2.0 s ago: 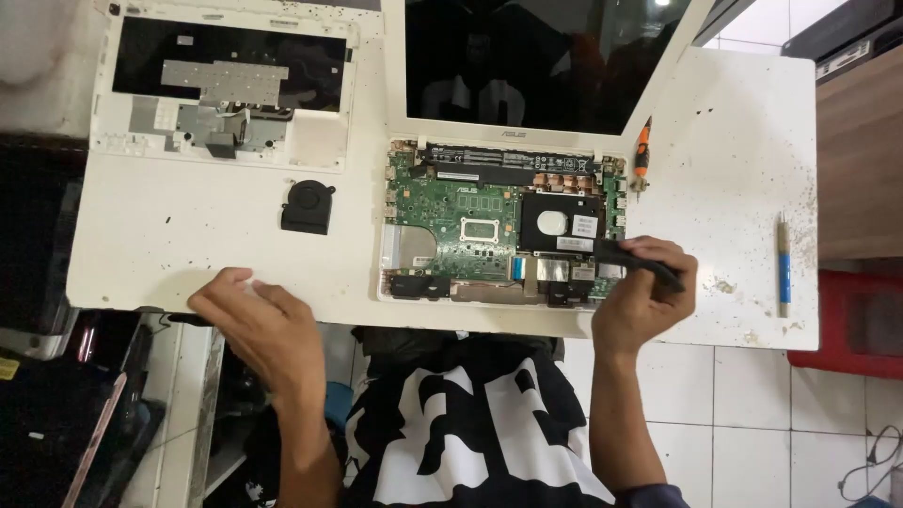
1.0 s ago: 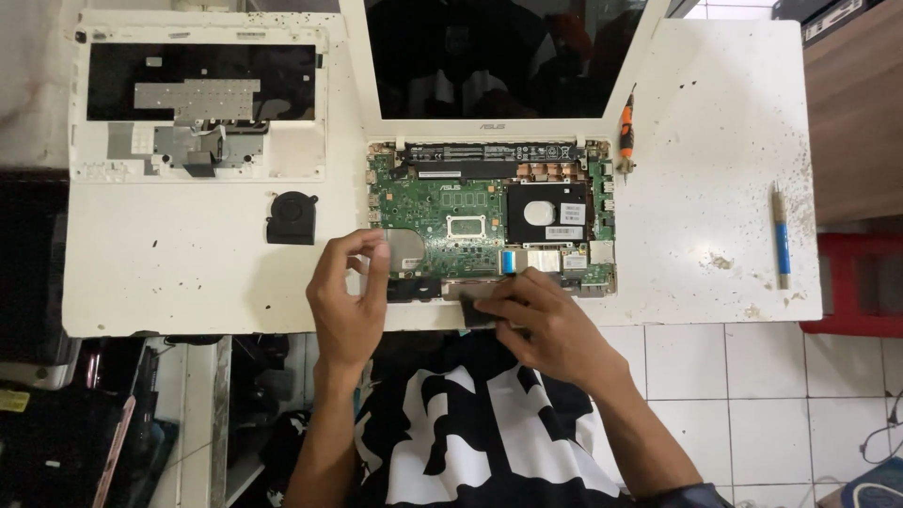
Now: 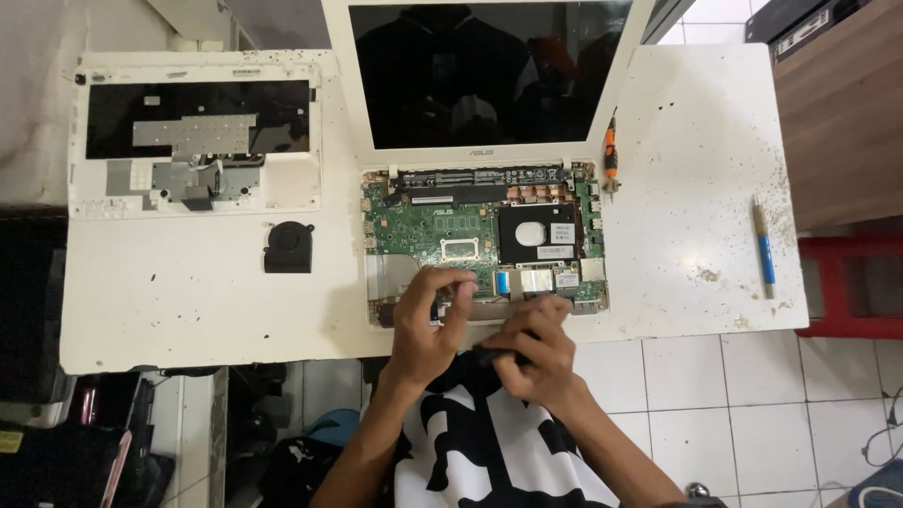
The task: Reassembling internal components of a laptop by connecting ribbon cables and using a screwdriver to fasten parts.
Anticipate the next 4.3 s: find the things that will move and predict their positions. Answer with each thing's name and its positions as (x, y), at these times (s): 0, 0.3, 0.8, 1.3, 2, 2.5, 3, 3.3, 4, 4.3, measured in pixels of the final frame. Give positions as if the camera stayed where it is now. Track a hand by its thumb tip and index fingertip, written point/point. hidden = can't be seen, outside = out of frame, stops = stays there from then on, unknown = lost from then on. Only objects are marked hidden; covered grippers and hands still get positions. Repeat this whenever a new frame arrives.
black foam pad: (497, 356) (516, 325) (526, 323) (542, 324) (570, 320) (615, 300) (608, 298) (620, 292) (599, 260) (637, 246)
left hand: (469, 285)/(473, 277) (479, 288)/(483, 279) (484, 290)/(493, 282) (487, 293)/(496, 285) (486, 292)/(499, 285) (489, 299)/(500, 293) (491, 297)/(504, 292) (491, 299)/(502, 293) (487, 299)/(497, 292) (399, 290)/(404, 279)
right hand: (503, 340)/(483, 349) (526, 322)/(507, 323) (535, 319)/(512, 322) (548, 317)/(518, 326) (559, 337)/(537, 353) (633, 296)/(610, 291) (596, 303)/(590, 289) (618, 293)/(614, 283) (608, 250)/(603, 247) (636, 237)/(634, 233)

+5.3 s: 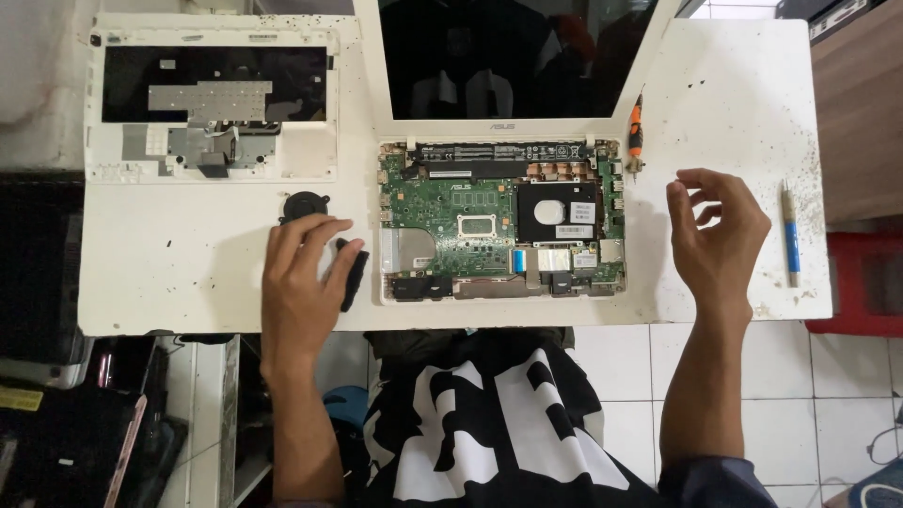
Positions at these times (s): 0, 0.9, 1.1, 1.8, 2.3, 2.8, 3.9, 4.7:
left hand: (358, 247)/(347, 223) (411, 273)/(411, 271) (408, 279)/(410, 280) (413, 293)/(409, 293) (400, 303)/(413, 288) (401, 299)/(411, 288) (412, 297)/(414, 288) (428, 289)/(419, 268)
right hand: (677, 184)/(679, 181) (466, 277)/(466, 266) (422, 273)/(425, 266) (416, 281)/(418, 269) (412, 284)/(420, 274) (415, 277)/(405, 267) (443, 256)/(439, 255) (427, 177)/(426, 168)

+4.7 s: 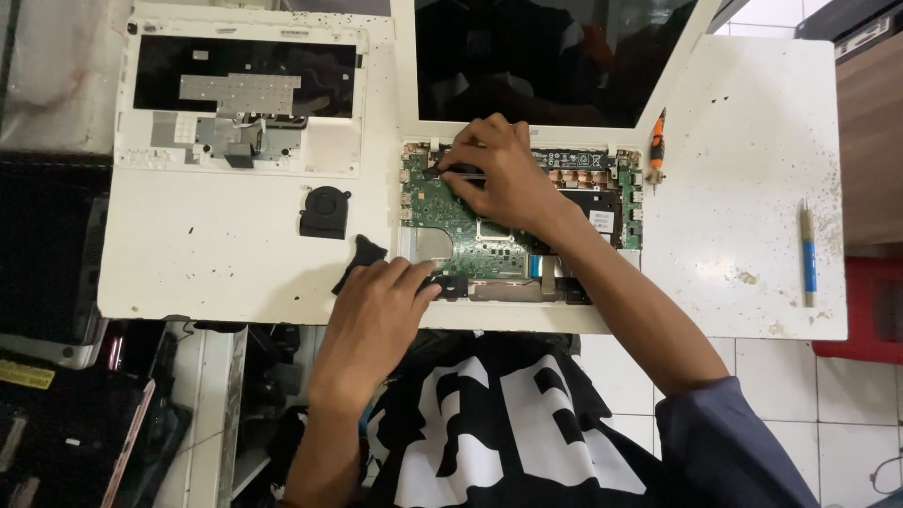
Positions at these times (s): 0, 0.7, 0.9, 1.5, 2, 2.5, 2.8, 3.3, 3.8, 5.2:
left hand: (443, 290)/(435, 268) (411, 170)/(420, 176) (409, 168)/(416, 171) (415, 147)/(412, 162) (425, 162)/(415, 162) (423, 150)/(415, 156) (424, 161)/(420, 158) (420, 164)/(418, 164) (419, 172)/(409, 164) (410, 167)/(403, 160)
right hand: (447, 178)/(446, 169) (444, 174)/(446, 165) (441, 169)/(446, 162) (436, 162)/(439, 151) (437, 160)/(435, 146) (434, 161)/(435, 144) (443, 153)/(445, 139) (439, 163)/(437, 159) (433, 164)/(436, 160) (446, 170)/(438, 154)

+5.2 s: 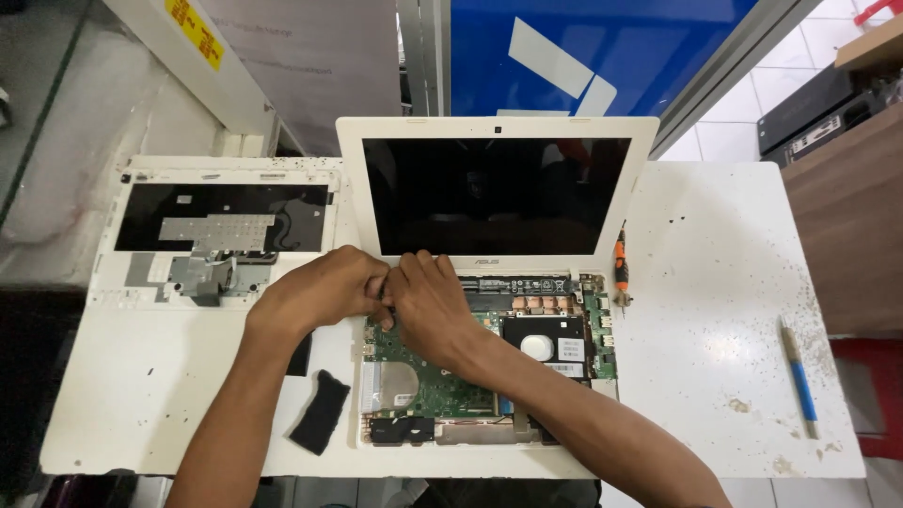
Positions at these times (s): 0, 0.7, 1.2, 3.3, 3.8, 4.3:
left hand: (369, 311)/(361, 306) (388, 313)/(380, 306) (399, 297)/(388, 295) (403, 288)/(392, 282) (404, 292)/(378, 280) (402, 291)/(382, 284)
right hand: (409, 308)/(399, 295) (395, 260)/(397, 265) (410, 241)/(405, 252) unknown

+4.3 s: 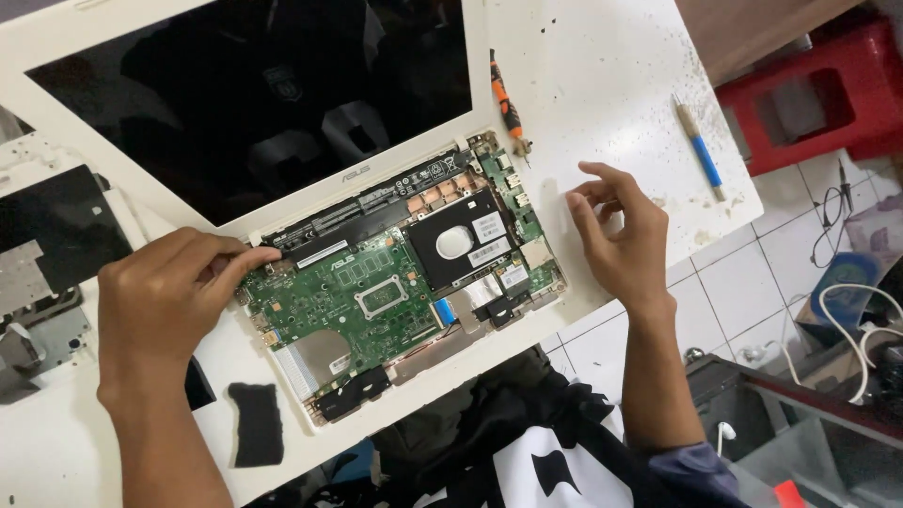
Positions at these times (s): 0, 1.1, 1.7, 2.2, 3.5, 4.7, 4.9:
black foam pad: (255, 425) (367, 301) (249, 447) stops
orange and black screwdriver: (506, 109) (506, 109) (506, 107) (530, 158) (384, 346) (364, 411) (359, 402)
left hand: (274, 253)/(242, 257) (495, 157)/(455, 144) (274, 248)/(241, 251) (289, 249)/(255, 261) (297, 238)/(247, 249) (290, 250)/(255, 267) (293, 256)/(255, 273)
right hand: (571, 196)/(580, 167) (356, 374)/(349, 336) (512, 128)/(527, 115) (505, 199)/(524, 163) (373, 347)/(394, 344) (369, 400)/(360, 440) (368, 388)/(364, 424)

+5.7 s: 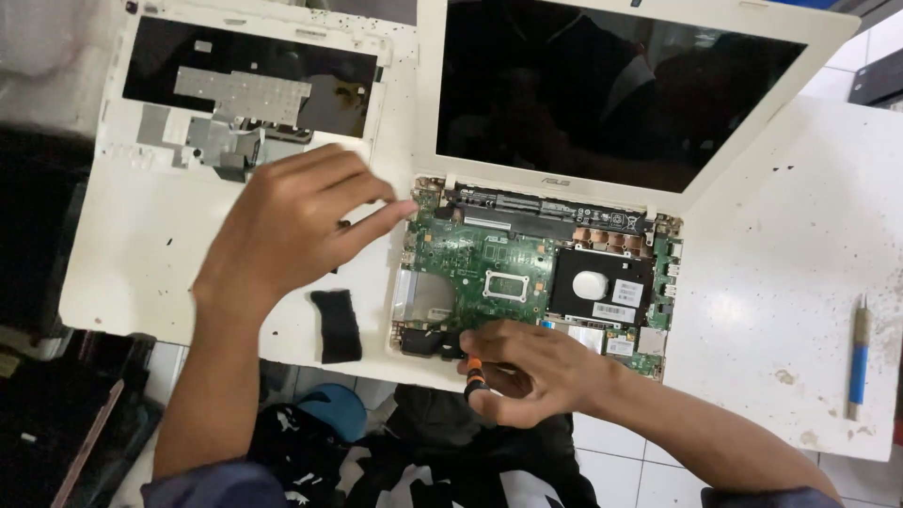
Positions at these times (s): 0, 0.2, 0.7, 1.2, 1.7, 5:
black foam pad: (336, 326) (336, 326) (447, 304) (450, 293) (390, 215) (276, 297)
orange and black screwdriver: (474, 373) (489, 380) (479, 390) (483, 402) (483, 402) (481, 392)
left hand: (412, 215)/(387, 206) (360, 308)/(346, 263) (446, 309)/(445, 300) (393, 313)/(470, 304) (360, 262)/(432, 240) unknown
right hand: (481, 395)/(471, 344) (494, 397)/(456, 346) (486, 425)/(456, 357) (478, 410)/(476, 423) (480, 428)/(473, 396) (486, 377)/(478, 428)

